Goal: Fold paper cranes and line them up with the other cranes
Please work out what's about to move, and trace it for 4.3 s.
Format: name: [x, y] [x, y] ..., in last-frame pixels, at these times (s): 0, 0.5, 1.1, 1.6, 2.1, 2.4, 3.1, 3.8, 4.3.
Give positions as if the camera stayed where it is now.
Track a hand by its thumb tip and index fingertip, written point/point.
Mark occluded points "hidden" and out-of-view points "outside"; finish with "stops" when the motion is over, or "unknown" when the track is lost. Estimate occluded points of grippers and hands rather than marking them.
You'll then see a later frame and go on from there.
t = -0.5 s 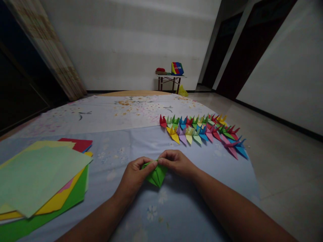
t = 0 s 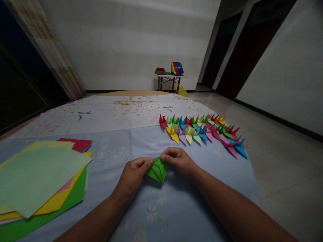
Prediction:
green folded origami paper: [158, 169] [160, 172] [159, 170] [157, 170] [160, 162] [158, 161] [153, 160] [152, 168] [154, 169]
left hand: [155, 160]/[158, 164] [157, 161]/[161, 165] [155, 158]/[159, 163] [155, 162]/[156, 156] [154, 163]/[155, 159] [160, 169]/[158, 156] [154, 159]/[155, 153] [153, 162]/[150, 155] [155, 163]/[153, 163]
right hand: [162, 158]/[163, 161] [160, 159]/[161, 161] [161, 156]/[162, 160] [162, 161]/[158, 156] [164, 152]/[163, 152] [162, 155]/[159, 152] [164, 154]/[161, 146] [164, 178]/[154, 154] [162, 172]/[158, 165]

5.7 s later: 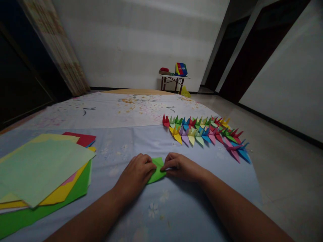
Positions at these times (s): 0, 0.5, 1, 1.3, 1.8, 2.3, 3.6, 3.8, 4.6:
green folded origami paper: [157, 170] [154, 169] [162, 174] [162, 175] [163, 174] stops
left hand: [154, 171]/[157, 172] [150, 172]/[157, 173] [156, 177]/[159, 172] [157, 181]/[159, 174] [158, 190]/[172, 182] [156, 192]/[171, 184] [157, 191]/[171, 186] stops
right hand: [166, 175]/[160, 172] [161, 171]/[160, 169] [165, 163]/[166, 164] [165, 167]/[166, 166] [165, 167]/[166, 165] [165, 167]/[165, 165] [165, 167]/[165, 165] [164, 168]/[165, 165] [165, 171]/[167, 161]

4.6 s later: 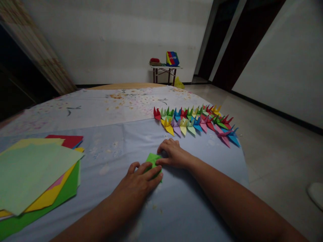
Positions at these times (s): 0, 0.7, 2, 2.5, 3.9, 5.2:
left hand: [151, 183]/[165, 178] [152, 187]/[166, 180] [147, 169]/[153, 161] [147, 166]/[154, 159] [141, 168]/[146, 169] [145, 159]/[148, 159]
right hand: [157, 164]/[159, 154] [157, 158]/[160, 153] [154, 161]/[157, 156] [152, 160]/[153, 154] [153, 168]/[150, 161] [155, 171]/[150, 153]

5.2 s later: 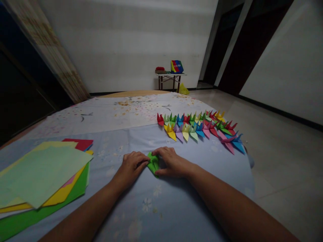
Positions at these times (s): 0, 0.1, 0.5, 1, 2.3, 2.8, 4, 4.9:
left hand: [148, 163]/[150, 163] [148, 163]/[150, 163] [148, 162]/[150, 161] [149, 165]/[151, 165] [137, 186]/[156, 172] [137, 190]/[157, 175] [137, 190]/[156, 180] [137, 190]/[157, 176]
right hand: [157, 175]/[153, 158] [157, 175]/[154, 162] stops

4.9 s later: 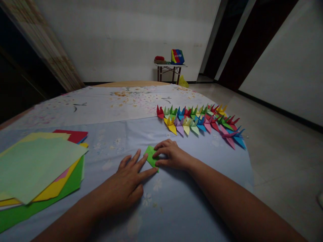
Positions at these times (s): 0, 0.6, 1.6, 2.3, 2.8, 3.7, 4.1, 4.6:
left hand: [136, 185]/[157, 170] [133, 187]/[156, 173] [141, 180]/[151, 161] [144, 178]/[150, 162] [143, 176]/[150, 160] [148, 183]/[154, 166] [148, 183]/[157, 166] [149, 176]/[157, 165]
right hand: [156, 166]/[154, 158] [157, 166]/[154, 164] [162, 174]/[153, 173] [161, 174]/[153, 172] [161, 173]/[153, 172] [160, 160]/[154, 159] [157, 162]/[152, 161] [157, 156]/[155, 149]

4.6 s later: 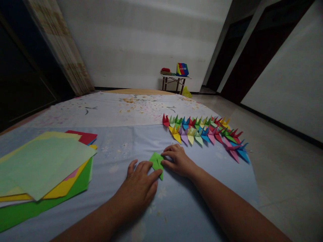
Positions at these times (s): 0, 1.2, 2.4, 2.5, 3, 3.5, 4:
green folded origami paper: [157, 164] [158, 169] [160, 173] stops
left hand: [155, 182]/[162, 172] [157, 164]/[158, 162] [156, 163]/[159, 160] [155, 160]/[159, 161] [159, 164]/[157, 155] [159, 163]/[158, 163] [159, 164]/[159, 164]
right hand: [162, 163]/[161, 156] [158, 164]/[162, 159] [162, 163]/[160, 161] [161, 163]/[160, 161] [161, 161]/[160, 159] [160, 163]/[160, 163] [161, 164]/[159, 163]

